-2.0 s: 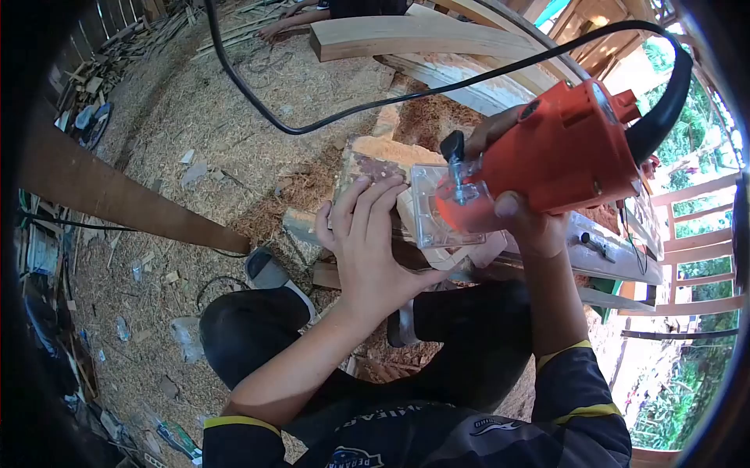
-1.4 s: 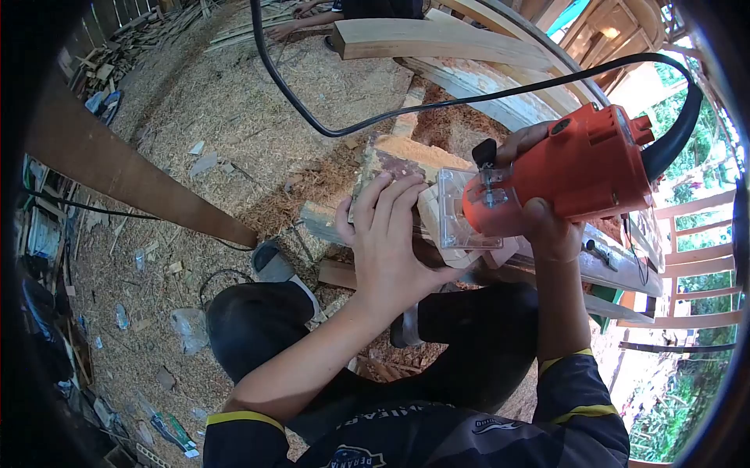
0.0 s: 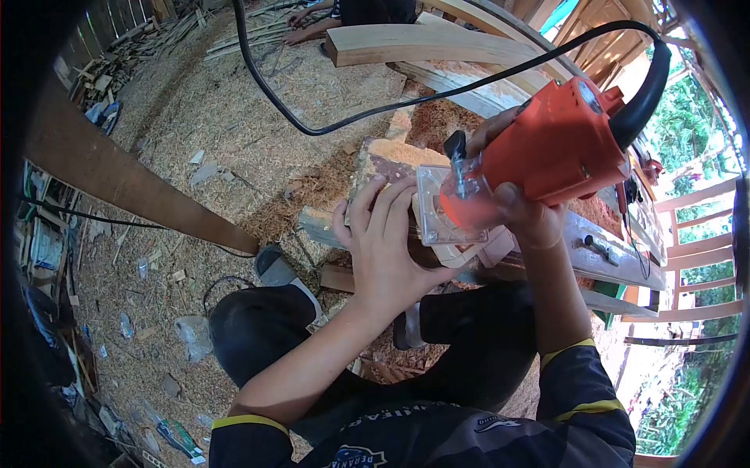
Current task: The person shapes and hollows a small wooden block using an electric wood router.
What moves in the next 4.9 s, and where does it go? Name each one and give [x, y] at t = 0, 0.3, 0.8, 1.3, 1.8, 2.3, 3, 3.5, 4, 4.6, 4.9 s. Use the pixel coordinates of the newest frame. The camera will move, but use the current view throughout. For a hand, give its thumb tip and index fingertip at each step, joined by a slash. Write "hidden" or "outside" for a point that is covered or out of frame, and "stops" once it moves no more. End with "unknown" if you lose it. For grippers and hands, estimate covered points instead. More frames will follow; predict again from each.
orange electric wood router: [539, 152] [541, 154] [546, 150] [544, 160] [546, 146] [551, 147] [551, 152] [551, 154] [547, 146] stops
right hand: [488, 195]/[492, 125] [493, 194]/[492, 123] [501, 185]/[505, 119] [497, 207]/[497, 128] [502, 180]/[503, 122] [510, 179]/[514, 118] [505, 186]/[510, 125] [505, 187]/[512, 123] [498, 176]/[512, 112] [509, 169]/[514, 106] [510, 172]/[522, 108]

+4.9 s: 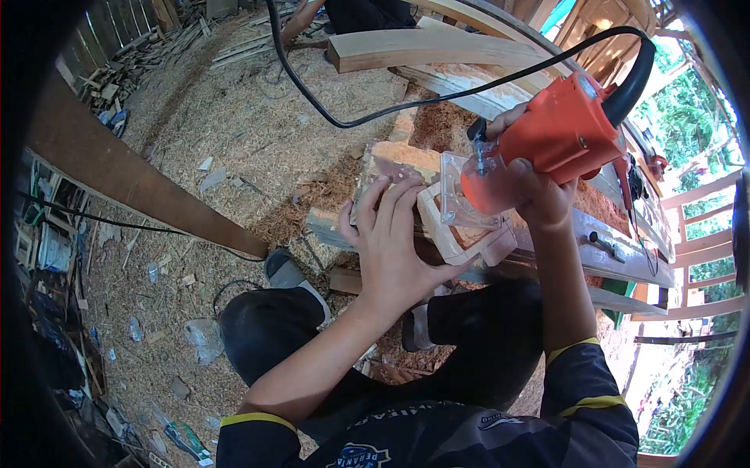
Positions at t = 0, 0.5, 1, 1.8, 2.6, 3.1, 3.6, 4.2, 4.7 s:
orange electric wood router: [546, 138] [547, 143] [587, 156] [536, 166] [538, 155] [542, 161] [539, 165] [542, 156] [606, 164]
left hand: [462, 261]/[418, 186] [460, 259]/[421, 185] [464, 259]/[421, 183] [453, 263]/[416, 187] [457, 264]/[420, 190] [458, 263]/[418, 188] [452, 261]/[418, 186] [454, 262]/[417, 187] [449, 261]/[409, 170]
right hand: [506, 167]/[516, 105] [508, 171]/[521, 104] [620, 151]/[607, 106] [511, 197]/[517, 120] [517, 179]/[519, 110] [521, 187]/[526, 118] [507, 195]/[522, 118] [514, 174]/[522, 111] [639, 175]/[632, 109]

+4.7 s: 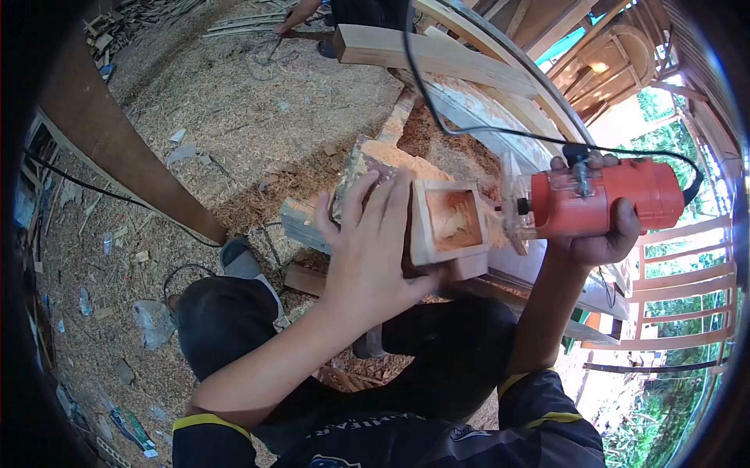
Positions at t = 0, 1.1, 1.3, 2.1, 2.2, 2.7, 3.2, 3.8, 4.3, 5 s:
orange electric wood router: [598, 199] [566, 197] [564, 198] [565, 197] [564, 195] [556, 191] [547, 197] [542, 204] [548, 199] [559, 189]
left hand: [426, 273]/[403, 174] [449, 270]/[430, 181] [444, 272]/[427, 182] [423, 272]/[436, 173] [426, 269]/[441, 170] [427, 260]/[428, 176] [424, 255]/[415, 191] [428, 253]/[414, 195] [432, 261]/[424, 176] [431, 267]/[435, 166]
right hand: [628, 214]/[630, 154] [561, 216]/[555, 152] [547, 224]/[540, 156] [534, 219]/[541, 158] [531, 220]/[541, 157] [585, 200]/[578, 138] [580, 205]/[572, 141] [564, 218]/[561, 149] [546, 215]/[557, 141] [517, 206]/[539, 146]

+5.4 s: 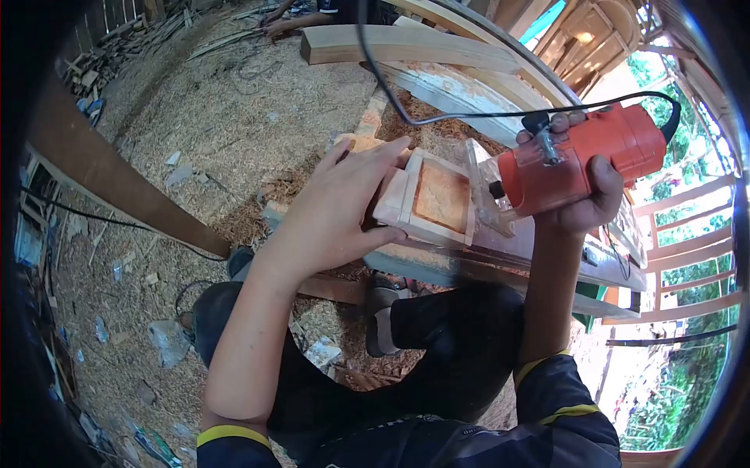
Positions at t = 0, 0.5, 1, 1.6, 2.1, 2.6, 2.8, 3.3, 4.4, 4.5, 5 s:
orange electric wood router: [574, 161] [539, 152] [520, 141] [518, 132] [519, 132] [523, 141] [521, 141] [520, 134] [524, 146] [518, 148] [525, 139]
small hollowed wooden block: [428, 199] [411, 201] [410, 202] [408, 204] [408, 202] [410, 207] [410, 206] [413, 205] [412, 210] stops
left hand: [398, 246]/[407, 143] [397, 240]/[397, 158] [391, 237]/[386, 173] [392, 239]/[387, 178] [397, 243]/[386, 179] [388, 240]/[385, 182] [389, 240]/[386, 183] [398, 243]/[388, 183] [406, 251]/[390, 187] stops
right hand: [602, 165]/[590, 107] [537, 171]/[527, 97] [491, 170]/[487, 100] [466, 182]/[474, 101] [463, 180]/[472, 107] [469, 189]/[478, 110] [469, 186]/[481, 110] [469, 178]/[478, 100] [514, 174]/[499, 106] [502, 178]/[485, 112] [483, 169]/[500, 100]

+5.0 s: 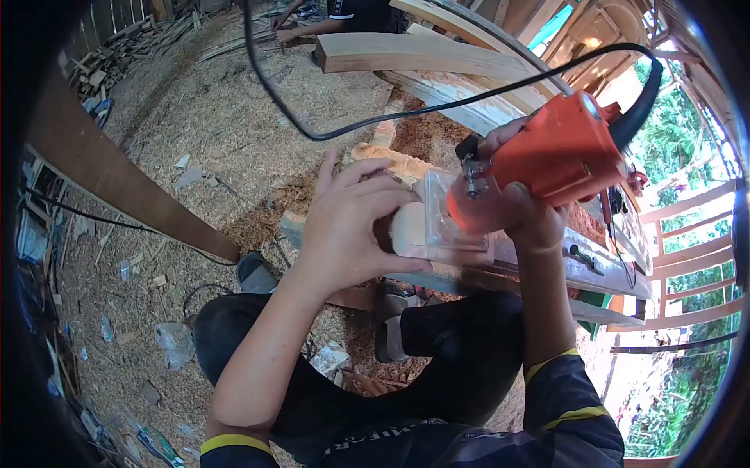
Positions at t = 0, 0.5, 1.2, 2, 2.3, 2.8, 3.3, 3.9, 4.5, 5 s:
orange electric wood router: [543, 160] [581, 175] [543, 162] [542, 150] [538, 148] [533, 145] [577, 163] [561, 164] [602, 194] [595, 199]
small hollowed wooden block: [431, 228] [444, 213] [440, 221] [442, 222] [442, 222] [454, 225] [455, 215] [433, 209] [457, 218] [459, 236]
left hand: [418, 266]/[409, 205] [425, 263]/[410, 192] [426, 256]/[422, 161] [434, 260]/[405, 137] [434, 259]/[405, 134] [435, 262]/[407, 128] [438, 261]/[408, 133] [417, 243]/[395, 145] [457, 275]/[427, 159] [440, 280]/[440, 164]
right hand: [502, 189]/[519, 120] [612, 191]/[596, 125] [513, 193]/[507, 127] [492, 190]/[500, 113] [490, 186]/[497, 111] [486, 181]/[501, 97] [605, 162]/[590, 115] [575, 171]/[570, 107] [608, 196]/[606, 138] [592, 205]/[597, 137]

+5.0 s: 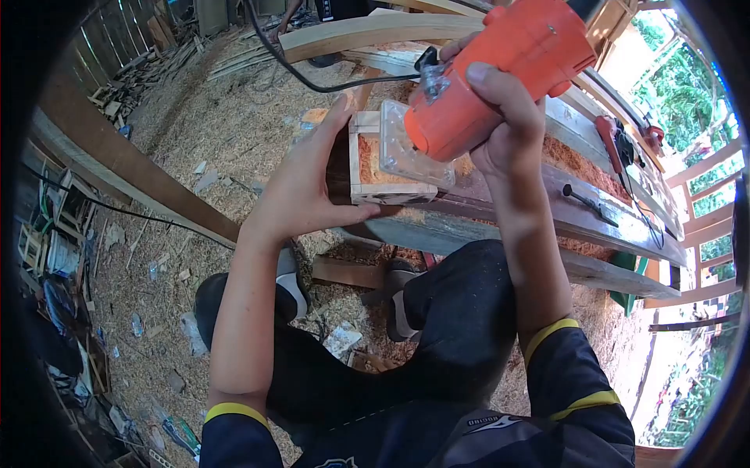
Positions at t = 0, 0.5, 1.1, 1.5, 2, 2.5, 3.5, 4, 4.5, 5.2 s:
orange electric wood router: [497, 75] [449, 78] [431, 70] [425, 70] [431, 67] [434, 68] [435, 67] [421, 67] [474, 65] [428, 72]
small hollowed wooden block: [384, 161] [375, 156] [366, 153] [363, 153] [366, 152] stops
left hand: [377, 210]/[349, 99] [371, 209]/[336, 88] [372, 208]/[329, 85] [370, 207]/[322, 88] [372, 209]/[325, 83] [371, 208]/[324, 83] [373, 212]/[324, 84] [371, 211]/[327, 85] [373, 206]/[335, 97] [370, 210]/[337, 108]
right hand: [476, 72]/[481, 18] [413, 102]/[417, 43] [398, 112]/[400, 55] [385, 115]/[395, 62] [374, 111]/[394, 53] [384, 118]/[398, 50] [383, 107]/[410, 51] [374, 118]/[387, 44] [463, 80]/[463, 25] [397, 109]/[412, 44]

